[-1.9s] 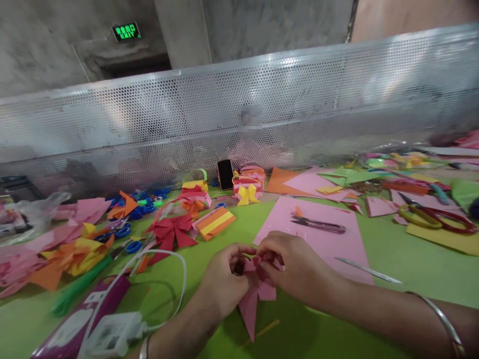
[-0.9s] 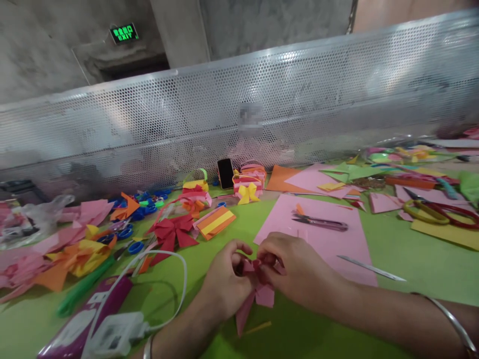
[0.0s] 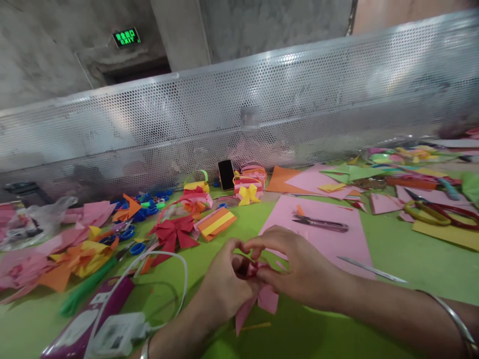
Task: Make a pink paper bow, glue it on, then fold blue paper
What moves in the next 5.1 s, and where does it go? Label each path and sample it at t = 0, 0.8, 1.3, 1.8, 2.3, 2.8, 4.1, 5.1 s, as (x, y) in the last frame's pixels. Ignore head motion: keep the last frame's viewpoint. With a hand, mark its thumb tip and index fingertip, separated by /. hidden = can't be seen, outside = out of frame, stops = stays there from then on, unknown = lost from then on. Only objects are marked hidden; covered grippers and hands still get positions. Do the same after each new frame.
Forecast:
pink paper bow: (257, 291) (263, 289) (262, 294) (260, 290) (257, 281) (256, 261) (263, 235) (241, 251)
left hand: (269, 280)/(251, 254) (272, 287)/(252, 256) (276, 290)/(253, 259) (267, 289)/(253, 257) (268, 264)/(254, 254) (254, 263)/(240, 241) (238, 233)/(256, 275) (253, 248)/(250, 256)
right hand: (262, 267)/(243, 254) (265, 277)/(248, 253) (270, 284)/(250, 267) (258, 268)/(246, 258) (263, 276)/(252, 253) (270, 262)/(256, 235) (270, 234)/(273, 226) (254, 263)/(257, 260)

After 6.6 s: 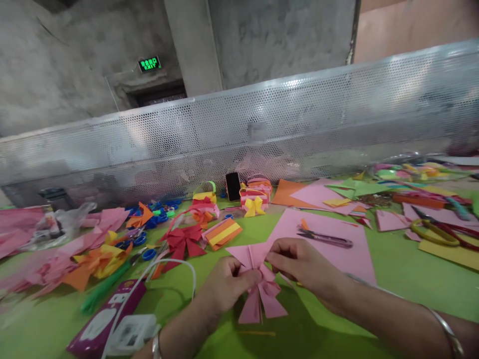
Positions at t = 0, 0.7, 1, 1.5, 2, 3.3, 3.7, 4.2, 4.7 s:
pink paper bow: (258, 279) (258, 279) (257, 279) (264, 302) (269, 310) (252, 276) (260, 287) stops
small triangular pink paper piece: hidden hidden hidden (259, 270) (264, 276) (367, 245) stops
left hand: (271, 275)/(267, 279) (271, 282)/(272, 287) (275, 283)/(274, 285) (281, 307)/(266, 312) (281, 316)/(271, 320) (262, 275)/(255, 269) (266, 281)/(269, 286) (263, 271)/(261, 280) (267, 277)/(261, 274)
right hand: (263, 258)/(273, 269) (265, 255)/(275, 266) (267, 252)/(279, 264) (274, 256)/(270, 253) (259, 274)/(271, 283) (270, 263)/(265, 275) (271, 271)/(263, 276) (267, 268)/(262, 277) (263, 270)/(255, 275)

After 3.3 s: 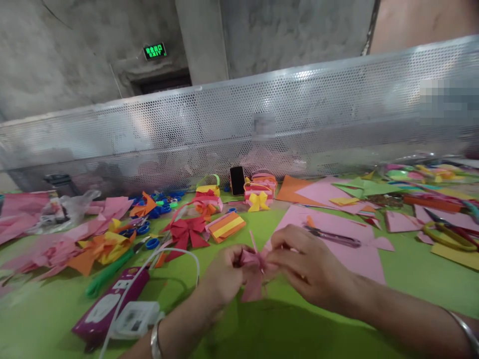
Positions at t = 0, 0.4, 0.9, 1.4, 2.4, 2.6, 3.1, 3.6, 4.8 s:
pink paper bow: (256, 269) (264, 281) (262, 279) (262, 279) (268, 274) (266, 275) (262, 271) (262, 261) (266, 264)
left hand: (266, 268)/(259, 263) (271, 274)/(273, 280) (269, 265)/(265, 273) (272, 271)/(266, 268) (275, 258)/(267, 264) (274, 258)/(265, 262) (264, 268)/(258, 259) (262, 255)/(254, 249) (261, 251)/(257, 257)
right hand: (277, 257)/(270, 269) (276, 265)/(268, 270) (273, 262)/(266, 271) (269, 264)/(260, 269) (273, 278)/(254, 255) (271, 283)/(256, 262) (263, 275)/(256, 259) (261, 268)/(258, 249) (264, 262)/(267, 260)

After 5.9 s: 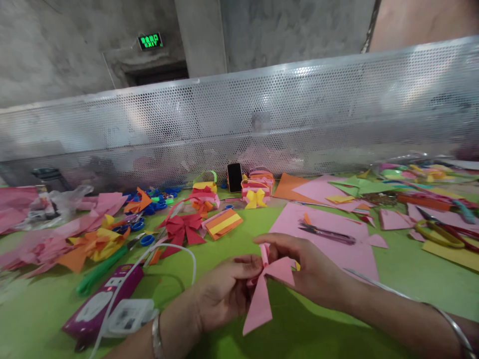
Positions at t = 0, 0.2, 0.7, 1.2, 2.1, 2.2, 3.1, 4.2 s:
pink paper bow: (266, 280) (264, 267) (265, 251) (256, 240) (248, 239) (254, 247) (263, 256) (265, 259)
left hand: (268, 266)/(263, 264) (262, 253)/(267, 262) (266, 260)/(269, 259) (261, 244)/(255, 259) (254, 242)/(247, 256) (261, 249)/(254, 263) (274, 259)/(268, 269) (282, 269)/(275, 266)
right hand: (266, 271)/(255, 257) (264, 266)/(269, 262) (266, 261)/(265, 242) (264, 256)/(265, 232) (266, 256)/(269, 261) (267, 245)/(264, 236) (274, 262)/(272, 263) (272, 267)/(266, 255)

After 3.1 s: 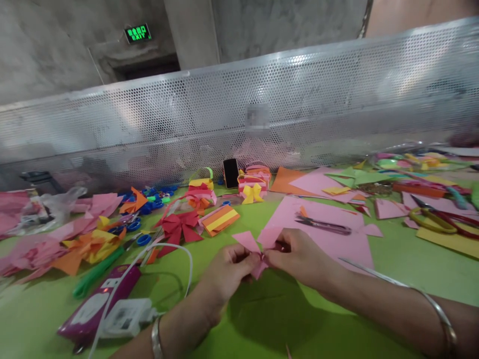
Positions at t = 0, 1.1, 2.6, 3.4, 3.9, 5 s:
pink paper bow: (258, 251) (260, 254) (263, 253) (261, 257) (255, 253) (248, 241)
left hand: (269, 254)/(264, 263) (277, 264)/(271, 260) (248, 256)/(262, 251) (262, 260)/(258, 269) (265, 259)/(262, 253) (256, 247)/(249, 239)
right hand: (270, 256)/(268, 258) (267, 262)/(261, 250) (264, 263)/(259, 248) (268, 265)/(261, 247) (265, 259)/(256, 245) (260, 253)/(261, 259)

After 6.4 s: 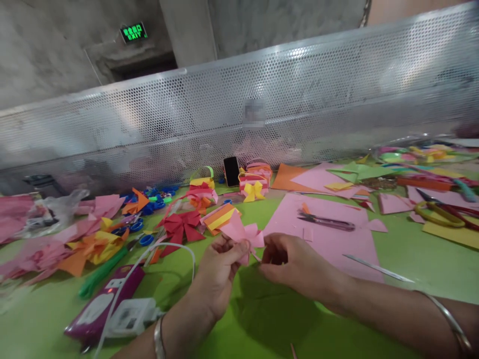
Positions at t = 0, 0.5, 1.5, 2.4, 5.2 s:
pink paper bow: (244, 237) (257, 240) (258, 262) (270, 273) (254, 263)
left hand: (255, 242)/(242, 243) (244, 232)/(249, 234) (270, 256)/(265, 260) (272, 252)/(255, 273) (253, 258)/(248, 266)
right hand: (260, 269)/(257, 256) (266, 253)/(259, 229) (270, 253)/(262, 255) (272, 251)/(270, 258) (295, 264)/(309, 274)

